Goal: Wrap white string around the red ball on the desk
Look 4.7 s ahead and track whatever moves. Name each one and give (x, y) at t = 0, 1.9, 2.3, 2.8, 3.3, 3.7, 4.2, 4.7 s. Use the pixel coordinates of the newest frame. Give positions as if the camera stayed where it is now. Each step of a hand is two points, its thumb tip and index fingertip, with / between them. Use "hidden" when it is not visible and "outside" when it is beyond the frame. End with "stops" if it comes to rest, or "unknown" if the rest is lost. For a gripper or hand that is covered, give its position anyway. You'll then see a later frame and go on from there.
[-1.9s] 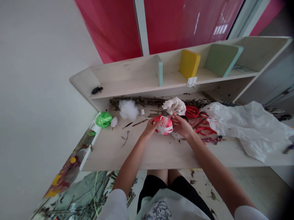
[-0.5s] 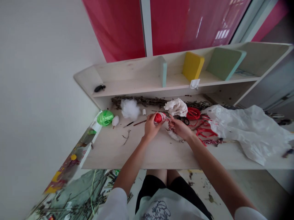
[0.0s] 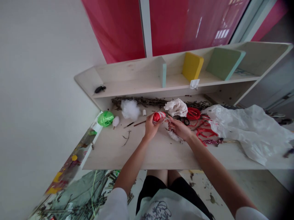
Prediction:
red ball wrapped in white string: (158, 117) (147, 115) (148, 116) (159, 124) (165, 127) (163, 122) (161, 120) (160, 118)
left hand: (163, 118)/(158, 113) (141, 113)/(151, 113) (142, 112)/(151, 115) (153, 111)/(159, 116) (168, 126)/(163, 120) (169, 127)/(164, 118) (167, 123)/(161, 115) (165, 120)/(160, 115)
right hand: (169, 118)/(166, 122) (164, 125)/(166, 127) (167, 122)/(169, 126) (173, 116)/(173, 121) (174, 115)/(173, 117) (172, 118)/(173, 121) (170, 119)/(170, 122) (169, 119)/(169, 123)

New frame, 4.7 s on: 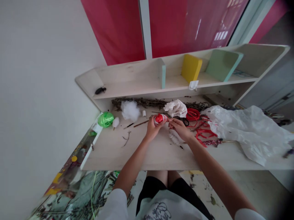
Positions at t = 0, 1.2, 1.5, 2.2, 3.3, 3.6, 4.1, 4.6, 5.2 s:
red ball wrapped in white string: (160, 119) (161, 119) (160, 118) (147, 115) (151, 116) (151, 116) (150, 116) (160, 126) (158, 121)
short twig spool of white string: (175, 139) (137, 126) stops
long stick wound with red and white string: (211, 143) (211, 143) (211, 143) (211, 143) (209, 145) (195, 144) (177, 135) (155, 112) (173, 118)
left hand: (165, 121)/(160, 116) (166, 120)/(161, 118) (161, 116)/(159, 116) (142, 112)/(146, 110) (142, 113)/(154, 115) (143, 113)/(154, 116) (142, 113)/(153, 117) (151, 115)/(163, 119) (153, 114)/(161, 114)
right hand: (169, 120)/(169, 124) (163, 128)/(164, 132) (162, 128)/(164, 133) (181, 112)/(179, 119) (211, 144)/(212, 144) (197, 145)/(199, 146) (176, 138)/(180, 139) (156, 122)/(161, 123) (174, 112)/(168, 115)

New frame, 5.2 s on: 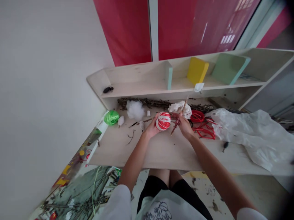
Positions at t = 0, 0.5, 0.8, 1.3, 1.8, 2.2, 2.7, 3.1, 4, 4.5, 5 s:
red ball wrapped in white string: (163, 121) (166, 125) (163, 121) (162, 119) (162, 120) (163, 120) (164, 121) (151, 113) (167, 121) (167, 121) (163, 119)
long stick wound with red and white string: (178, 119) (183, 116) (181, 117) (178, 115) (178, 116) (177, 115) (178, 115) (161, 106) (181, 116) (180, 115) (178, 115)
left hand: (158, 114)/(166, 115) (161, 118)/(168, 118) (157, 116)/(166, 117) (156, 114)/(165, 118) (156, 114)/(164, 117) (156, 114)/(163, 116) (160, 117)/(162, 115) (144, 111)/(151, 109) (162, 118)/(166, 117) (163, 118)/(166, 117) (158, 114)/(163, 115)
right hand: (179, 113)/(173, 116) (183, 114)/(173, 112) (176, 117)/(172, 118) (172, 120)/(170, 122) (172, 121)/(172, 122) (171, 122)/(169, 124) (174, 122)/(172, 122) (176, 119)/(173, 120) (175, 119)/(176, 125) (177, 116)/(177, 122) (176, 117)/(177, 121)

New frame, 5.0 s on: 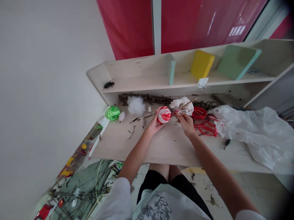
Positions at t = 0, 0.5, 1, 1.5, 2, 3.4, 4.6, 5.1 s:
red ball wrapped in white string: (164, 115) (164, 115) (168, 117) (180, 122) (169, 116) (164, 113) stops
long stick wound with red and white string: (179, 111) (177, 111) (179, 111) (187, 107) (179, 107) (178, 106) (182, 116) (182, 115)
left hand: (159, 110)/(163, 111) (159, 110)/(164, 112) (163, 113)/(167, 114) (184, 129)/(178, 118) (166, 112)/(169, 112) (158, 109)/(166, 112) (161, 112)/(164, 109) (158, 110)/(164, 109)
right hand: (177, 113)/(178, 117) (175, 115)/(176, 116) (179, 115)/(177, 116) (182, 115)/(183, 119) (179, 116)/(178, 115) (193, 108)/(187, 109) (180, 113)/(181, 115) (176, 114)/(177, 119)

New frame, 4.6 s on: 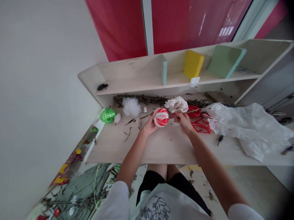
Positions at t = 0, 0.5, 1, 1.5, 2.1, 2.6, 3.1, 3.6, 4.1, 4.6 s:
red ball wrapped in white string: (161, 117) (160, 116) (160, 117) (157, 115) (156, 114) (157, 114) (158, 115) (153, 117) stops
long stick wound with red and white string: (177, 116) (177, 115) (176, 116) (172, 111) (172, 111) (171, 111) (173, 112) (168, 113) (165, 111) (170, 114)
left hand: (156, 113)/(159, 110) (153, 111)/(159, 109) (154, 111)/(158, 109) (152, 111)/(153, 107) (150, 111)/(153, 108) (150, 110)/(153, 108) (151, 111)/(154, 108) (149, 110)/(152, 108) (152, 114)/(151, 114) unknown
right hand: (175, 113)/(176, 114) (171, 114)/(172, 119) (171, 116)/(170, 115) (170, 116)/(170, 114) (171, 114)/(172, 116) (179, 111)/(176, 111) (179, 111)/(178, 112) (179, 110)/(176, 111) (188, 106)/(184, 113) (173, 112)/(174, 118)

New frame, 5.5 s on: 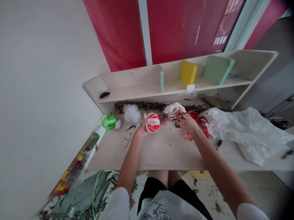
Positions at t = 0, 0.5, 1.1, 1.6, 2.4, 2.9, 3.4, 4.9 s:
red ball wrapped in white string: (153, 122) (155, 124) (158, 127) (150, 129) (152, 122) (162, 124) (161, 122) (158, 120)
long stick wound with red and white string: (167, 119) (168, 117) (168, 115) (171, 119) (177, 130) (175, 137) stops
left hand: (148, 115)/(151, 114) (154, 122)/(154, 121) (150, 129)/(154, 123) (143, 124)/(148, 122) (154, 121)/(153, 119) (165, 124)/(161, 119) (160, 117)/(161, 117) (160, 117)/(146, 110)

